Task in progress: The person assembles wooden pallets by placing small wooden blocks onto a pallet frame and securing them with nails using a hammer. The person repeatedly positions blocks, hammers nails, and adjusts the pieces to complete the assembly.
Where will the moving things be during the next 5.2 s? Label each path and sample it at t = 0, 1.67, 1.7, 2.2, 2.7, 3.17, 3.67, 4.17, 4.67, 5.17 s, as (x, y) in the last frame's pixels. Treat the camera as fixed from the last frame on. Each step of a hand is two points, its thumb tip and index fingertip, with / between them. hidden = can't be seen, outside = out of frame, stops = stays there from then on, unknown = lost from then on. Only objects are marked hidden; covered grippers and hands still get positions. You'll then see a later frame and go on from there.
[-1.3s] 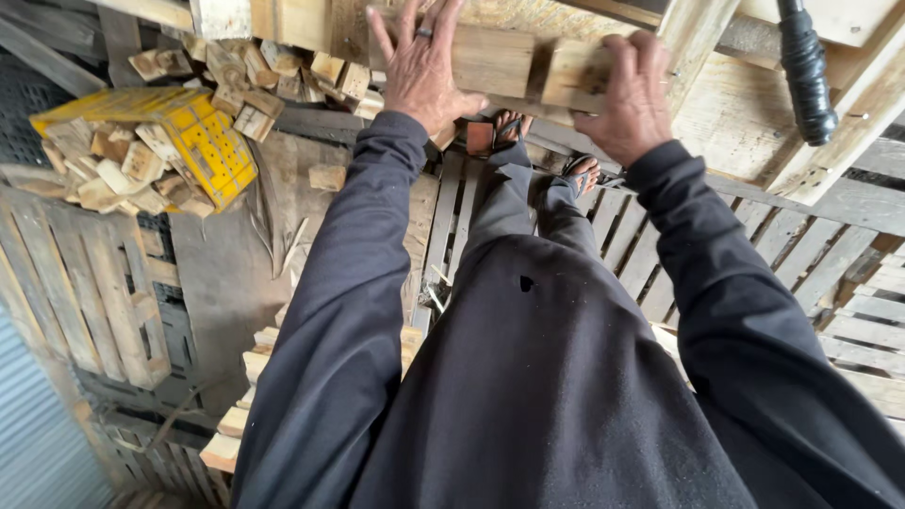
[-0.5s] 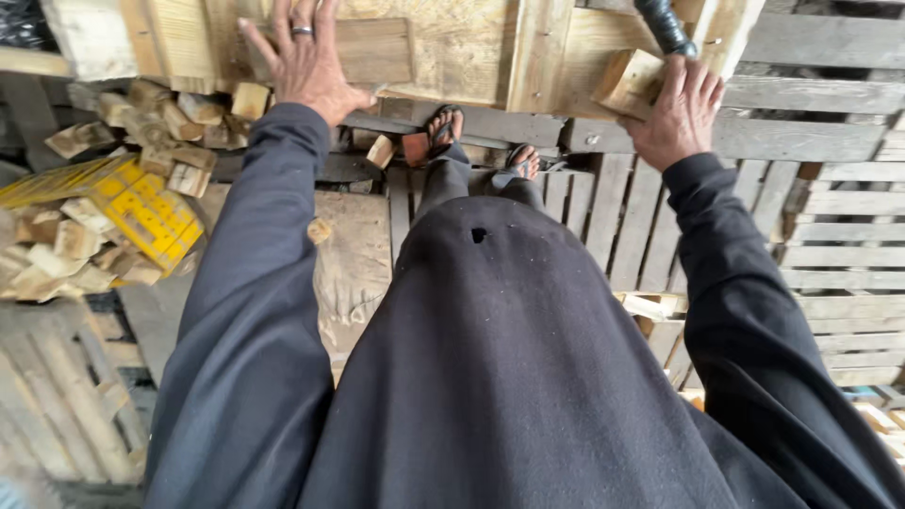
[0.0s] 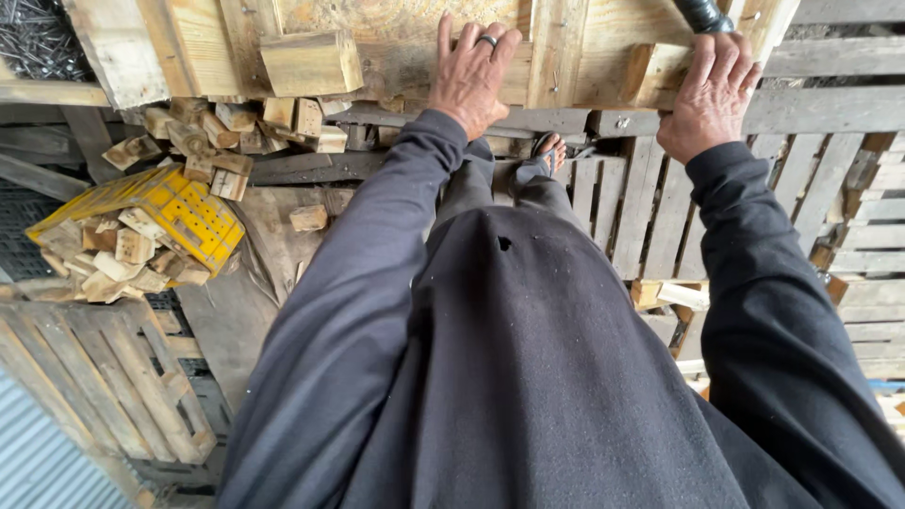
small wooden block: (659, 76) (667, 89) (667, 93) (672, 96) (715, 157) (715, 157) (715, 157) hidden hidden hidden
small wooden block: (488, 73) (508, 94) (508, 94) (508, 94) hidden hidden hidden hidden hidden hidden
long reddish-brown wooden plank: hidden outside outside outside (486, 138) (513, 99) (484, 86) (524, 10) (515, 38) (497, 72)
left hand: (503, 109)/(515, 32) outside outside (488, 27)/outside (476, 193)/(489, 96) (486, 142)/(517, 47) (454, 87)/(460, 14) (516, 11)/(512, 19) (493, 66)/(499, 66) (481, 93)/(487, 90)
right hand: (673, 112)/(706, 37) (671, 52)/(717, 16) (670, 54)/(717, 17) (662, 62)/(715, 23) (739, 139)/(731, 118) (739, 138)/(739, 125) (653, 182)/(645, 161) (710, 91)/(701, 83) (738, 90)/(759, 58) (734, 120)/(736, 101)

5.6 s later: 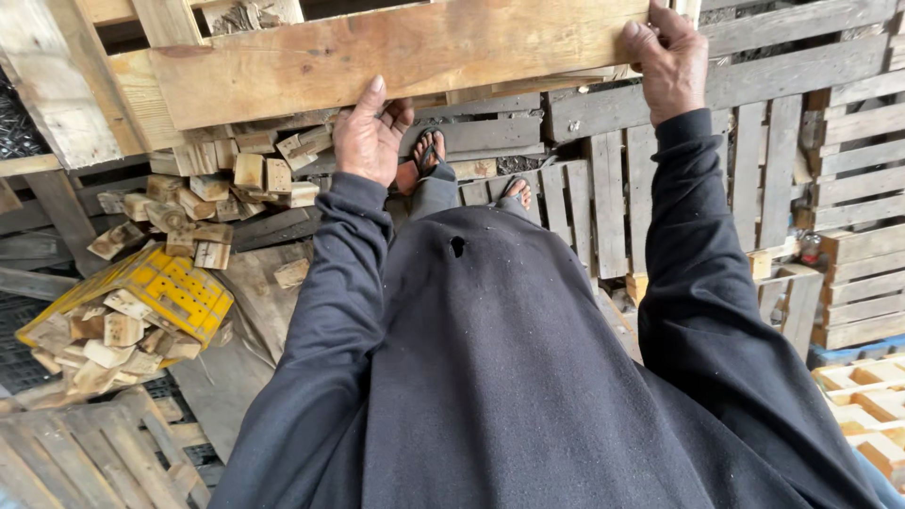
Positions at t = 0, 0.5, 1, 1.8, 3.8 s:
long reddish-brown wooden plank: (403, 52) (384, 77) (330, 101) (330, 108) (590, 16)
left hand: (377, 82)/(385, 92) (496, 123)/(468, 78) (545, 110)/(565, 10) (545, 109)/(573, 13) (411, 151)/(413, 128)
right hand: (625, 27)/(634, 4) (586, 114)/(619, 34) (575, 107)/(588, 35) (573, 109)/(585, 39) (579, 196)/(577, 176)

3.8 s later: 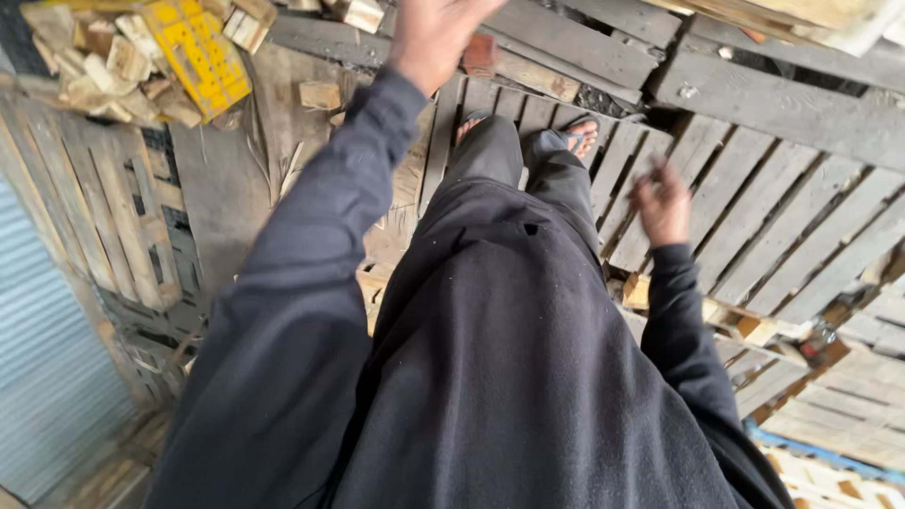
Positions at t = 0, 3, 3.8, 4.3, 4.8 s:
left hand: (486, 20)/outside outside outside outside outside
right hand: (638, 179)/(651, 156) outside outside outside outside

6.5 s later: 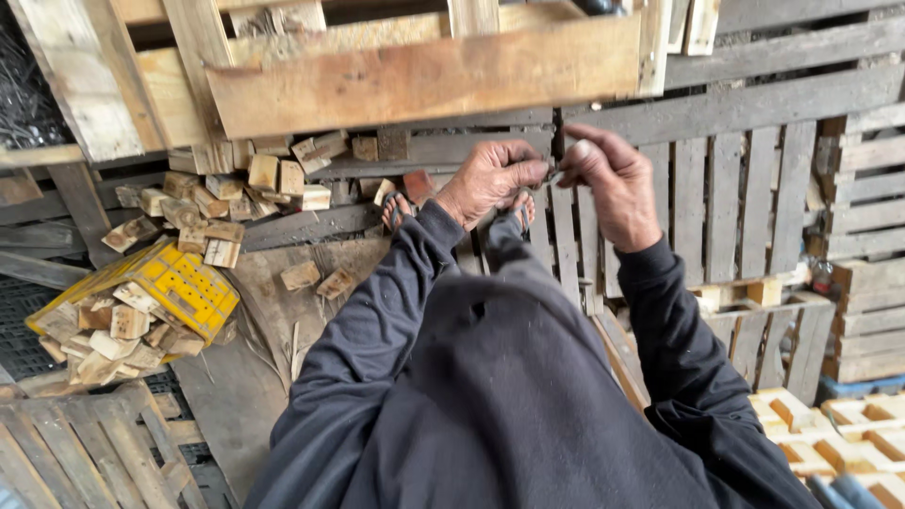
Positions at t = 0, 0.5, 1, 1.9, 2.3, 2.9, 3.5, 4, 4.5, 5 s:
claw hammer with black handle: (594, 6) (660, 19) (732, 34) (594, 209) (654, 181) (710, 157) (753, 164) (843, 257) (637, 157) (624, 150)
handful of nails: (544, 171) (525, 33) (490, 52) (564, 72) (594, 77) (575, 32) (569, 22) (569, 27) (569, 23) hidden
left hand: (540, 164)/(542, 168) (545, 34)/(533, 41) (509, 44)/(497, 51) (580, 78)/(585, 67) (605, 89)/(609, 76) (580, 31)/(586, 20) (574, 23)/(574, 1) (570, 18)/(569, 23) (588, 12)/(581, 19) (584, 13)/(571, 22)

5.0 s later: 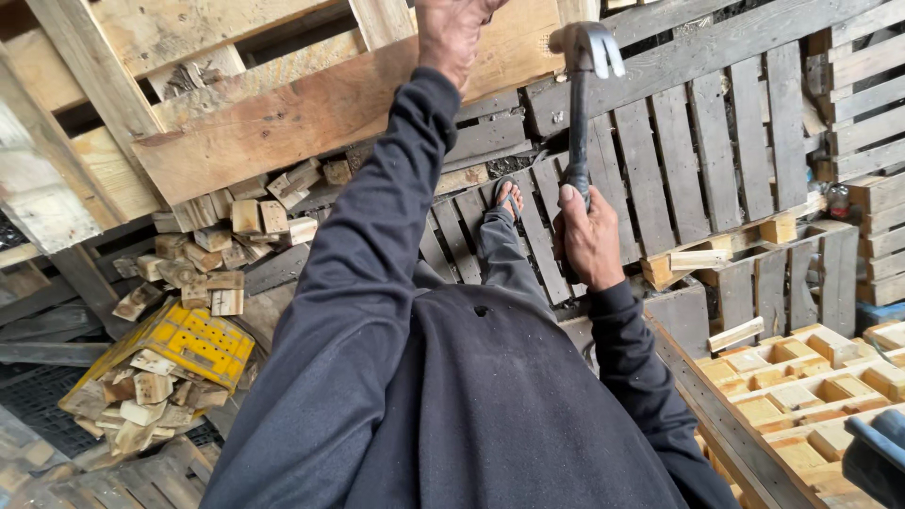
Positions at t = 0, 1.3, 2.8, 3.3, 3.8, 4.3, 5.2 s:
long reddish-brown wooden plank: (346, 99) (346, 99) (346, 99) (346, 99) (346, 99) (328, 91) (227, 112)
claw hammer with black handle: (578, 120) (550, 99) (578, 103) outside hidden hidden hidden
handful of nails: hidden (497, 31) outside hidden hidden hidden hidden
left hand: outside (517, 30)/(519, 22) outside (424, 7)/(424, 9) (283, 172)/(254, 179) (220, 168)/(155, 141) (216, 193)/(131, 110)
right hand: (567, 192)/(565, 209) (550, 174)/(556, 188) (575, 175)/(582, 192) (590, 25)/(615, 38) unknown

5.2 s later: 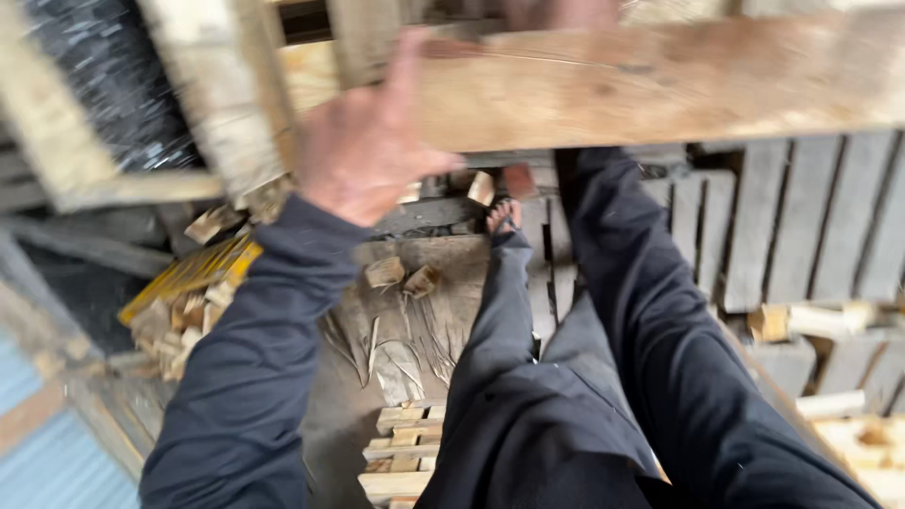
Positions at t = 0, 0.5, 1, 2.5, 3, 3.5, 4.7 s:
long reddish-brown wooden plank: (636, 85) (774, 112) (721, 123) hidden outside stops
claw hammer with black handle: hidden hidden hidden hidden hidden outside (796, 177)
handful of nails: hidden hidden hidden hidden (659, 258) (703, 222) hidden
left hand: (457, 169)/(403, 36) (580, 172)/(571, 23) (616, 132)/(597, 65) unknown
right hand: (509, 49)/(535, 8) (689, 173)/(765, 134) (628, 127)/(655, 87) (660, 206)/(712, 139) outside outside (751, 268)/(740, 275)

